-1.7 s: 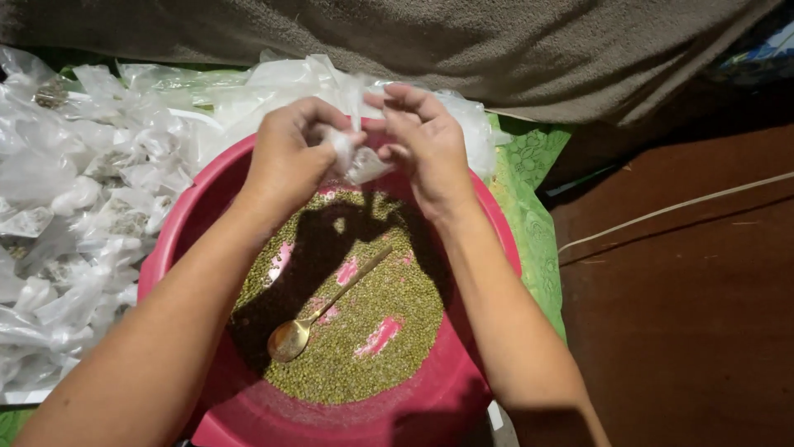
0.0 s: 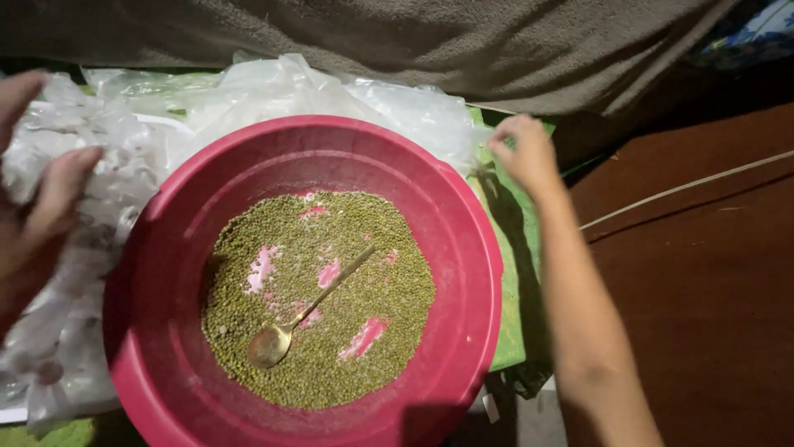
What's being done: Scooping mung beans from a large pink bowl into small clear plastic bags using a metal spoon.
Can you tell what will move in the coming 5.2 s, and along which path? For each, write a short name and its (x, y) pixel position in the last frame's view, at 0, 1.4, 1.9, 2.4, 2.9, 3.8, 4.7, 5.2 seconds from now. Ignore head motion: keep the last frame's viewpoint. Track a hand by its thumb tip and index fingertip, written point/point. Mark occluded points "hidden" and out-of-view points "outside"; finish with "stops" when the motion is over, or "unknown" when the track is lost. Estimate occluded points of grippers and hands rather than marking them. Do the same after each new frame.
gold metal spoon: (301, 314) (339, 332) (437, 180) (434, 166) (431, 173) (350, 355) (440, 126) (276, 297)
small clear plastic bag: (469, 137) (305, 178) (329, 182) (343, 214) (344, 222) (325, 194) (324, 195) (313, 173)
right hand: (493, 144)/(492, 143) (344, 313)/(346, 321) (481, 187)/(461, 177) (473, 166)/(455, 158) (462, 174)/(450, 167) (362, 339)/(365, 346) (474, 144)/(474, 136) (350, 170)/(343, 145)

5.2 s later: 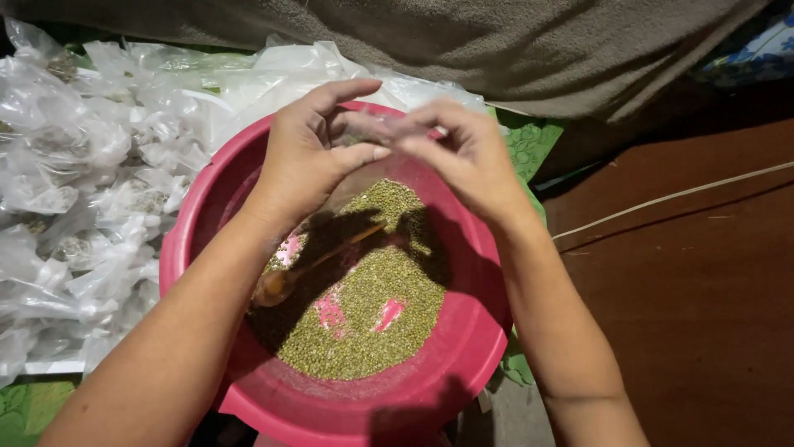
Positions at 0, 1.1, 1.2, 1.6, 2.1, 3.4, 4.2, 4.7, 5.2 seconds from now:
small clear plastic bag: (366, 149) (402, 132) (387, 143) (404, 131) (328, 126) (348, 122) (362, 138) (366, 141) (338, 128)
left hand: (390, 158)/(377, 85) (398, 162)/(387, 166) (404, 175)/(390, 171) (389, 155)/(389, 173) (313, 111)/(311, 108) (355, 122)/(347, 115) (351, 136)/(354, 133) (367, 138)/(366, 127) (343, 120)/(347, 116)
right hand: (401, 148)/(395, 125) (436, 88)/(409, 116) (432, 85)/(398, 113) (465, 73)/(430, 63) (369, 138)/(372, 150) (345, 155)/(357, 139) (363, 151)/(355, 106) (385, 118)/(388, 142) (341, 148)/(350, 119)

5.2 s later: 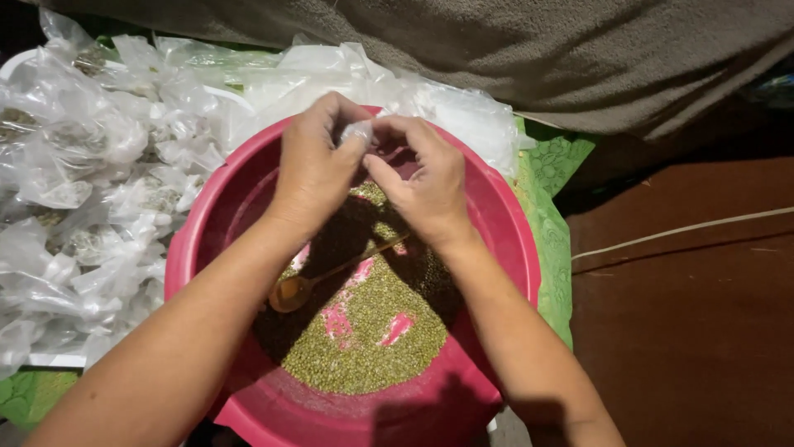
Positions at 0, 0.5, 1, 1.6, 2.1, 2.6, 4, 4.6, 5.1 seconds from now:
gold metal spoon: (321, 278) (321, 278) (321, 278) (321, 278) (321, 278) (321, 278) (333, 268) (412, 297) (453, 190)
small clear plastic bag: (360, 137) (385, 133) (380, 128) (338, 114) (236, 143) (126, 174) stops
small clear plastic bag: hidden hidden hidden hidden (497, 136) (495, 130) (330, 188) (345, 208) (370, 221)
left hand: (366, 127)/(371, 123) (383, 135)/(387, 138) (384, 132)/(383, 139) (326, 154)/(327, 133) (157, 171)/(147, 162) (414, 167)/(400, 149) (333, 199)/(316, 197) (346, 229)/(345, 211) (362, 244)/(369, 209)
right hand: (361, 157)/(373, 127) (395, 142)/(396, 131) (387, 143)/(381, 128) (464, 123)/(460, 105) (514, 120)/(513, 124) (518, 115)/(520, 113) (340, 264)/(342, 261) (432, 298)/(423, 297) (493, 207)/(474, 187)

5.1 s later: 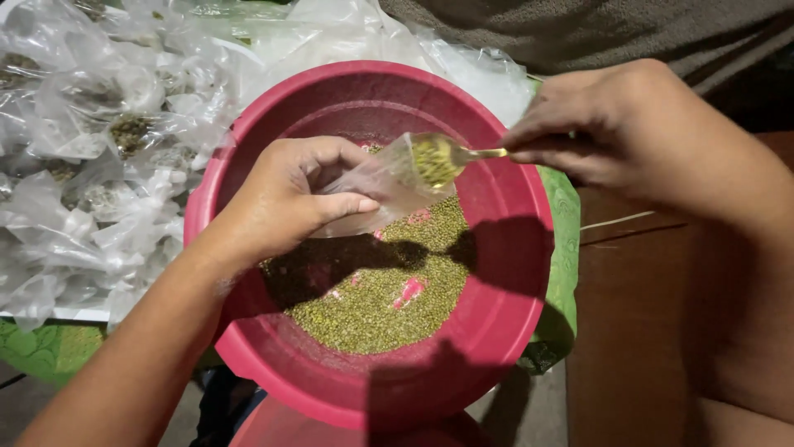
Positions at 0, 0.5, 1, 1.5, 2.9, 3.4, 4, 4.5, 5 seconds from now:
gold metal spoon: (474, 154) (432, 258) (359, 277) stops
small clear plastic bag: (385, 186) (372, 167) (367, 156) (406, 128) (388, 111) (415, 119) (269, 113) hidden hidden
small clear plastic bag: hidden hidden hidden hidden hidden hidden hidden (504, 99) (529, 55)
left hand: (377, 210)/(384, 173) (363, 190)/(375, 156) (401, 209)/(405, 159) (403, 149)/(406, 166) (402, 110)/(388, 99) (429, 130)/(421, 129) (296, 136)/(312, 124) unknown
right hand: (517, 172)/(497, 151) (459, 251)/(456, 248) (417, 150)/(411, 153) (480, 83)/(449, 61) (409, 131)/(427, 92) (426, 125)/(432, 121) (505, 109)/(520, 84) (530, 101)/(532, 104) (570, 39)/(589, 39)

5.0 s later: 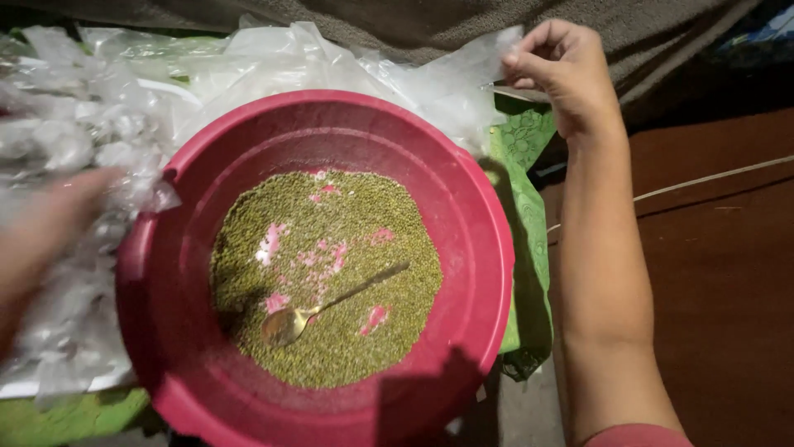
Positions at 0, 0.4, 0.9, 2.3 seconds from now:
gold metal spoon: (324, 307) (324, 307) (317, 301) (441, 192)
small clear plastic bag: (465, 75) (420, 117) (242, 163) (319, 258)
left hand: (165, 201)/(121, 140) (415, 142)/(399, 149) (229, 148)/(239, 152) (328, 257)/(342, 226)
right hand: (501, 58)/(518, 56) (495, 96)/(512, 83) (331, 289)/(340, 292) (488, 193)/(465, 185)

